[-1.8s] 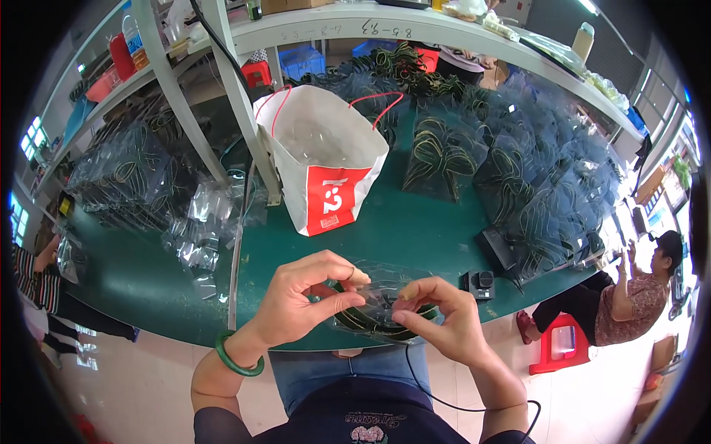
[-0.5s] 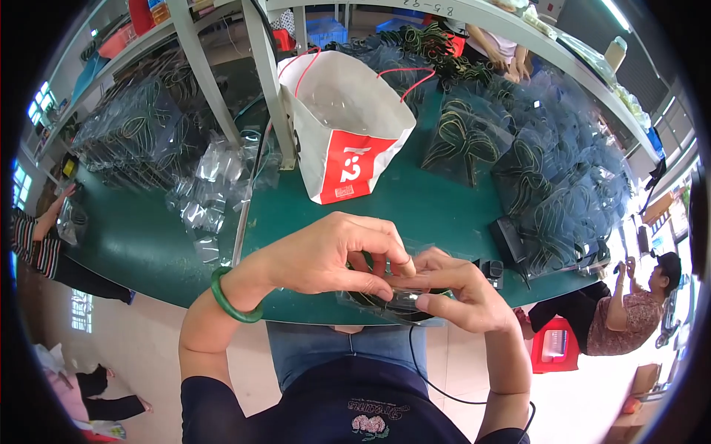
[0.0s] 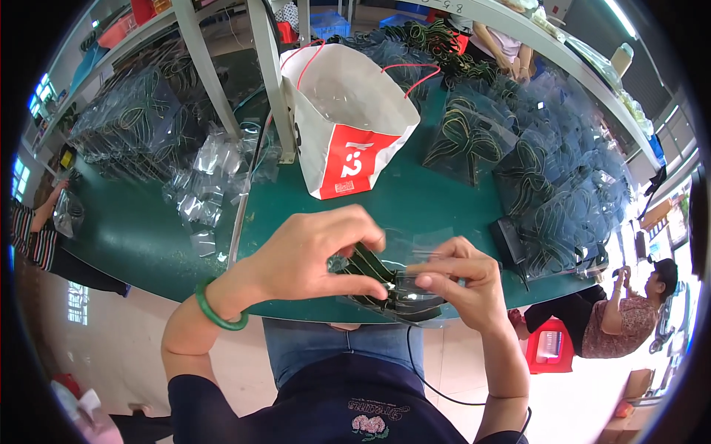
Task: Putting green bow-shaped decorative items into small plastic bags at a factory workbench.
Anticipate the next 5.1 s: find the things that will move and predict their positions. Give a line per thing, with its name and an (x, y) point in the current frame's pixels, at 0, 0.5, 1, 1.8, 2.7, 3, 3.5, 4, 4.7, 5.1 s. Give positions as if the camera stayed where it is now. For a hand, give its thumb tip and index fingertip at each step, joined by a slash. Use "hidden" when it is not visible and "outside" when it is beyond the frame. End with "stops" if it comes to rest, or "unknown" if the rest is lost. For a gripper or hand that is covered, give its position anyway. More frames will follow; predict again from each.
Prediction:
green bows on clear plastic sheet: (391, 286) (395, 279) (393, 283) (394, 279) (387, 283) (379, 280) (378, 278) (374, 278) stops
small clear plastic piece: (411, 280) (424, 264) (410, 250) (389, 280) hidden hidden hidden hidden hidden hidden
left hand: (381, 298)/(378, 250) (350, 308)/(360, 278) (350, 311)/(363, 278) (369, 309)/(359, 285) (352, 305)/(370, 289) (344, 306)/(363, 288) (345, 303)/(355, 286) (346, 297)/(350, 276) (339, 294)/(339, 278) (334, 310)/(336, 287)
right hand: (415, 285)/(412, 266) (415, 297)/(410, 273) (403, 285)/(398, 274) (395, 294)/(391, 289) (397, 266)/(388, 259) (385, 261)/(364, 244) (393, 274)/(364, 261) (390, 273)/(376, 264) (359, 292)/(363, 258) (356, 290)/(366, 256)

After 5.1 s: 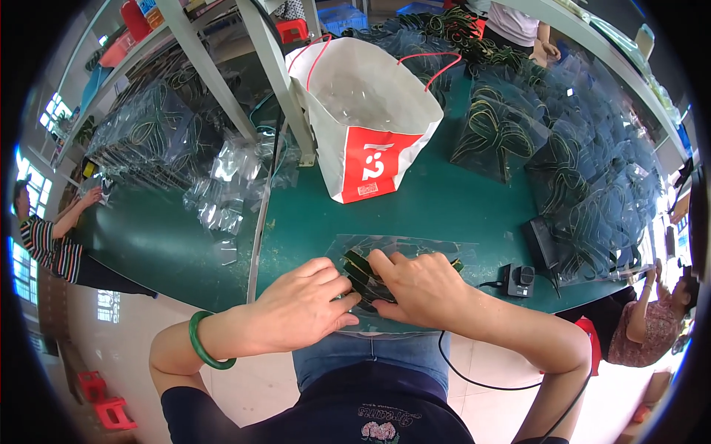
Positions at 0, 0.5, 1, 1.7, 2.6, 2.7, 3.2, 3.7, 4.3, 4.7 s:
green bows on clear plastic sheet: (398, 285) (401, 285) (402, 279) (415, 270) (351, 272) stops
small clear plastic piece: hidden hidden hidden hidden hidden (373, 112) (388, 213) (366, 216) (354, 238) (358, 239)
left hand: (352, 325)/(355, 302) (354, 326)/(351, 306) (356, 326)/(352, 308) (368, 322)/(349, 307) (239, 310)/(251, 310) (237, 306)/(252, 307) (292, 191)/(246, 117) (355, 249)/(344, 197) (335, 253)/(332, 210) (329, 249)/(329, 222)
right hand: (377, 304)/(388, 268) (374, 300)/(390, 259) (371, 307)/(385, 261) (385, 306)/(379, 247) (371, 139)/(369, 137) (389, 105)/(381, 99) (396, 179)/(384, 152) (393, 204)/(374, 179) (382, 256)/(376, 230) (387, 255)/(384, 224)

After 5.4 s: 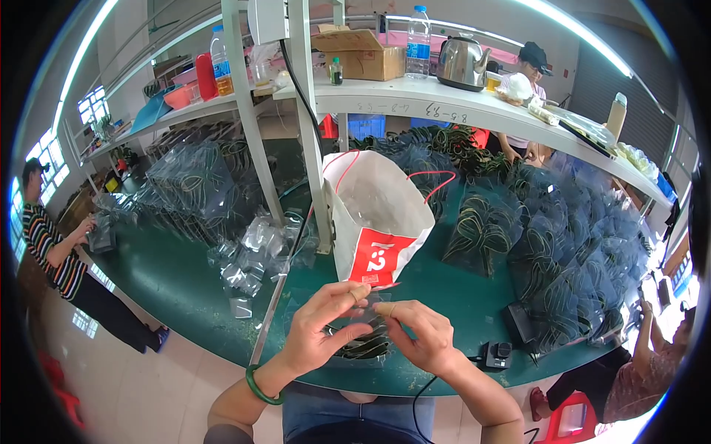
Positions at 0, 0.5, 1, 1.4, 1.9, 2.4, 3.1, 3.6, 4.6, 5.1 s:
green bows on clear plastic sheet: (355, 341) (355, 341) (355, 341) (354, 339) (353, 340) (345, 339) (345, 341) (350, 337) (348, 329) (348, 326)
small clear plastic piece: (372, 306) (370, 311) (364, 329) (364, 333) hidden hidden hidden hidden hidden hidden
left hand: (366, 325)/(367, 286) (358, 323)/(358, 295) (347, 344)/(357, 318) (346, 354)/(357, 334) (360, 355)/(365, 337) (368, 353)/(363, 330) (352, 345)/(348, 338) (361, 348)/(358, 343) (366, 351)/(360, 324) (363, 349)/(357, 326)
right hand: (388, 316)/(385, 307) (384, 341)/(385, 308) (383, 338)/(367, 298) (378, 336)/(357, 301) (402, 344)/(402, 322) (396, 351)/(390, 332) (398, 354)/(394, 334) (407, 336)/(401, 324) (380, 362)/(374, 353) (375, 367)/(370, 358)

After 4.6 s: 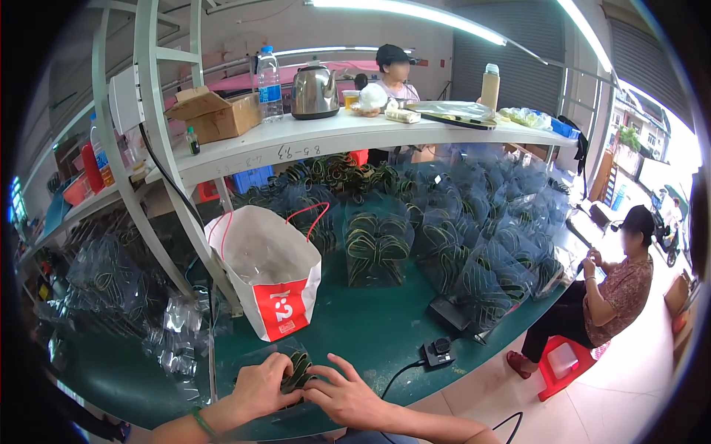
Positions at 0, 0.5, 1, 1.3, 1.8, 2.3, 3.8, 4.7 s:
left hand: (304, 395)/(286, 373) (302, 394)/(285, 375) (304, 384)/(286, 368) (302, 386)/(282, 368) (284, 393)/(275, 390) (249, 394)/(257, 394) (284, 410)/(276, 406) (286, 408)/(283, 399)
right hand: (319, 401)/(309, 395) (318, 406)/(308, 400) (321, 400)/(310, 395) (319, 394)/(305, 385) (323, 396)/(298, 382) (408, 353)/(407, 325) (351, 410)/(357, 407) (378, 402)/(400, 415)

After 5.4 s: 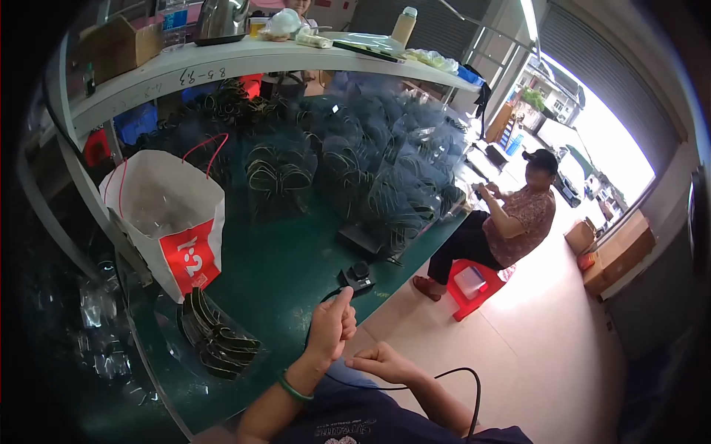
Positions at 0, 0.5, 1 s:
left hand: (348, 283)/(335, 315) (309, 329)/(313, 336) (338, 302)/(337, 298)
right hand: (345, 361)/(371, 373) (346, 350)/(353, 360) (383, 338)/(337, 316)

